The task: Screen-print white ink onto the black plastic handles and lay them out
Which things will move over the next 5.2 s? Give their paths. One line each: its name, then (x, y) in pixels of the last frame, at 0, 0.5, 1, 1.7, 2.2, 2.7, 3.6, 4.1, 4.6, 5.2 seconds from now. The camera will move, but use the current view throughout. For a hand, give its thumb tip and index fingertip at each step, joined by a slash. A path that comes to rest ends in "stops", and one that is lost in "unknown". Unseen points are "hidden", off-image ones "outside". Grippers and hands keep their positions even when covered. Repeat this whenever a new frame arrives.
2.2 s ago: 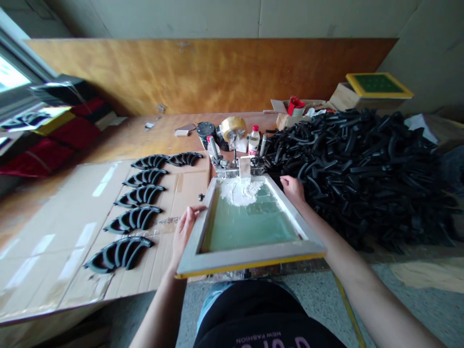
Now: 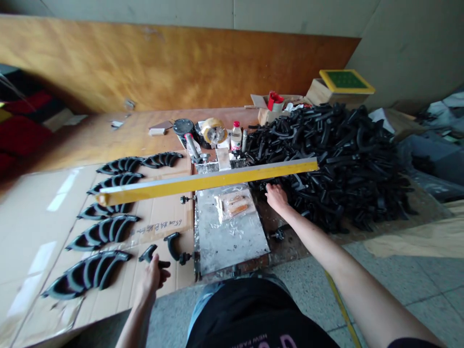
screen-printing frame with green mesh: (214, 180) (214, 180) (232, 223) (233, 223) (234, 224) (231, 178) (223, 177) (232, 176) (235, 223) (235, 222)
small wooden squeegee: (223, 158) (223, 158) (223, 158) (218, 204) (213, 180) (213, 163) (213, 163) (213, 163) (213, 163) (217, 208)
black plastic handle: (152, 257) (162, 251) stops
black plastic handle: hidden (235, 204) hidden hidden hidden (232, 204) hidden hidden (155, 258) (155, 258)
left hand: (164, 251)/(171, 264) (163, 202)/(175, 204) (179, 217)/(192, 213) (201, 229)/(194, 221) (194, 226)/(191, 218) (169, 187)/(184, 183) unknown
right hand: (265, 196)/(263, 193) (242, 205)/(237, 202) (257, 183)/(253, 178) (235, 207)/(235, 210) (227, 185)/(220, 173) (244, 201)/(241, 194) unknown

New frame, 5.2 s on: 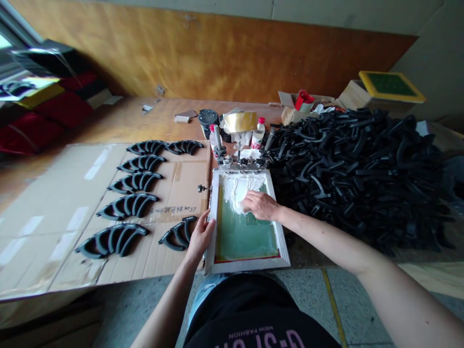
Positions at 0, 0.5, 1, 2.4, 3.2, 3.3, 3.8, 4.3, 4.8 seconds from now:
screen-printing frame with green mesh: (245, 218) (246, 218) (253, 173) (243, 170) (246, 219) (246, 219) (246, 218) (248, 218) (262, 169)
small wooden squeegee: (243, 204) (244, 191) (248, 154) (248, 154) (248, 154) (248, 154) (245, 206) (244, 183) (244, 149)
left hand: (216, 220)/(210, 212) (215, 219)/(209, 211) (190, 175)/(201, 169) (187, 185)/(193, 189) (206, 209)/(210, 205) (213, 218)/(209, 208) (215, 220)/(210, 211) (213, 217)/(209, 208) (194, 168)/(205, 169)
right hand: (247, 203)/(246, 205) (243, 197)/(240, 191) (267, 185)/(267, 179) (256, 202)/(249, 202) (276, 177)/(275, 171) (268, 174)/(270, 163) (248, 205)/(247, 207) (243, 190)/(239, 181) (267, 184)/(265, 180)

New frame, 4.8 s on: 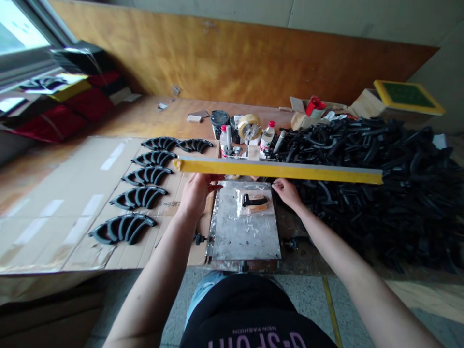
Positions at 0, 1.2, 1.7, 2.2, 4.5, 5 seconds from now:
screen-printing frame with green mesh: (270, 171) (258, 179) stops
black plastic handle: hidden (190, 222) (186, 216) (184, 214) (203, 160) (203, 160)
black plastic handle: (185, 226) (185, 226) (180, 223) (178, 218) (197, 159) (197, 159)
black plastic handle: (177, 232) (177, 232) (177, 232) (172, 225) (192, 158) (192, 158)
black plastic handle: (170, 239) (170, 239) (170, 239) (164, 236) (186, 158) (186, 158)
black plastic handle: (254, 201) (164, 259) (163, 249) (162, 246) (180, 159) (180, 159)
left hand: (207, 164)/(216, 166) (157, 258)/(165, 267) (163, 248)/(170, 258) (164, 245)/(171, 255) unknown
right hand: (273, 187)/(272, 183) (188, 230)/(190, 227) (184, 231)/(188, 225) (173, 249)/(170, 234) (284, 154)/(279, 152) (269, 152)/(268, 152)

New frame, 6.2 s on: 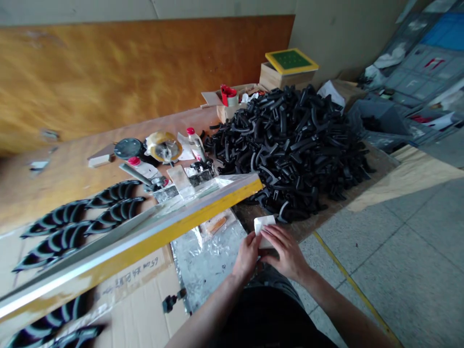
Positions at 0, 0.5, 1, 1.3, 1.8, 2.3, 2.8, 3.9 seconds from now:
black plastic handle: hidden (270, 212) (251, 214) (224, 253) (222, 259) (219, 268) stops
white wiping cloth: (265, 227) (298, 226) (287, 215) (261, 224) (236, 245) (226, 253) stops
left hand: (262, 234)/(268, 237) (275, 214)/(274, 208) (253, 221)/(255, 217) (222, 267)/(228, 262) (223, 268)/(219, 267) stops
right hand: (267, 249)/(262, 231) (301, 227)/(297, 224) (290, 214)/(286, 213) (267, 225)/(260, 219) (244, 243)/(230, 241) (233, 256)/(217, 253) (238, 259)/(221, 256) (225, 251)/(229, 247)

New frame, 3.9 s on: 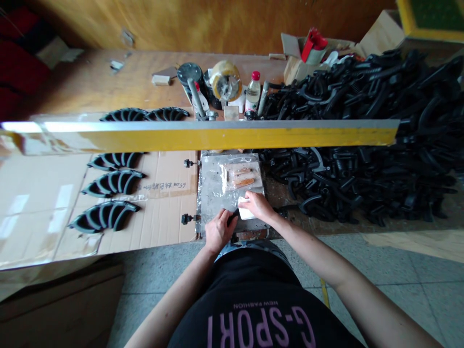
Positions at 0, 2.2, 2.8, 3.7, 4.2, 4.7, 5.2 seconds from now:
screen-printing frame with green mesh: (221, 133) (221, 133) (221, 133) (228, 186) (234, 196) (234, 196) (228, 183)
small wooden squeegee: (231, 113) (231, 113) (231, 113) (231, 113) (230, 151) (230, 176) (231, 123)
black plastic handle: (233, 216) hidden (235, 175) hidden hidden hidden hidden
right hand: (242, 207)/(247, 205) (278, 149)/(270, 149) (241, 180)/(235, 178) (280, 149)/(276, 142) (231, 158)/(230, 157) (236, 179)/(233, 182) (262, 121)/(260, 110)

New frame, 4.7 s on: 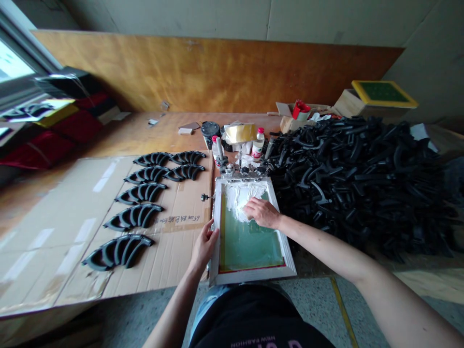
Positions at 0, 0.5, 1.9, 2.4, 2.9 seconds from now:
screen-printing frame with green mesh: (249, 228) (251, 215) (238, 181) (249, 221) (248, 226)
small wooden squeegee: (247, 209) (250, 167) (250, 167) (250, 167) (246, 197)
left hand: (219, 229)/(214, 221) (198, 203)/(210, 201) (192, 197)/(197, 200) (202, 206)/(213, 207) (220, 230)/(212, 220)
right hand: (251, 212)/(248, 215) (270, 164)/(268, 156) (257, 215)/(252, 212) unknown

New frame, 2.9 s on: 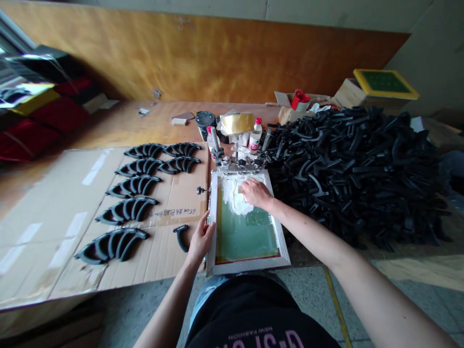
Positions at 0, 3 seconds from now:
small wooden squeegee: (242, 189) (244, 162)
left hand: (216, 223)/(208, 213) (201, 207)/(209, 206)
right hand: (246, 192)/(243, 193) (273, 185)/(268, 188)

